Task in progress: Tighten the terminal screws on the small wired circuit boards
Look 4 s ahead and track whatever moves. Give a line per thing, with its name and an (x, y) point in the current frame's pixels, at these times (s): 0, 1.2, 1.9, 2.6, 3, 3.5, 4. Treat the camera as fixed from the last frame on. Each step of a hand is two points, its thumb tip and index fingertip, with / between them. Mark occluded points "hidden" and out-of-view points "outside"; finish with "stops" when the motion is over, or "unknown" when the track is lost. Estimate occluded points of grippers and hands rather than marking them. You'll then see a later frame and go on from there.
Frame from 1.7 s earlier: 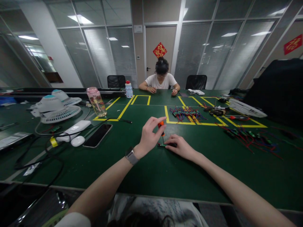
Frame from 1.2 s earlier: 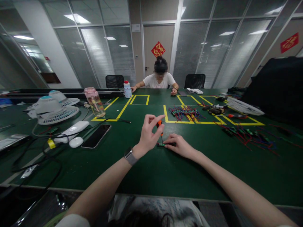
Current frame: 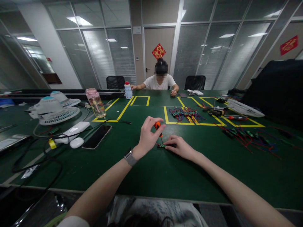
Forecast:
left hand: (163, 125)/(164, 120) (162, 125)/(164, 118) (163, 125)/(164, 119) (161, 124)/(162, 113) (162, 125)/(163, 113) (161, 124)/(162, 116) (163, 126)/(164, 118)

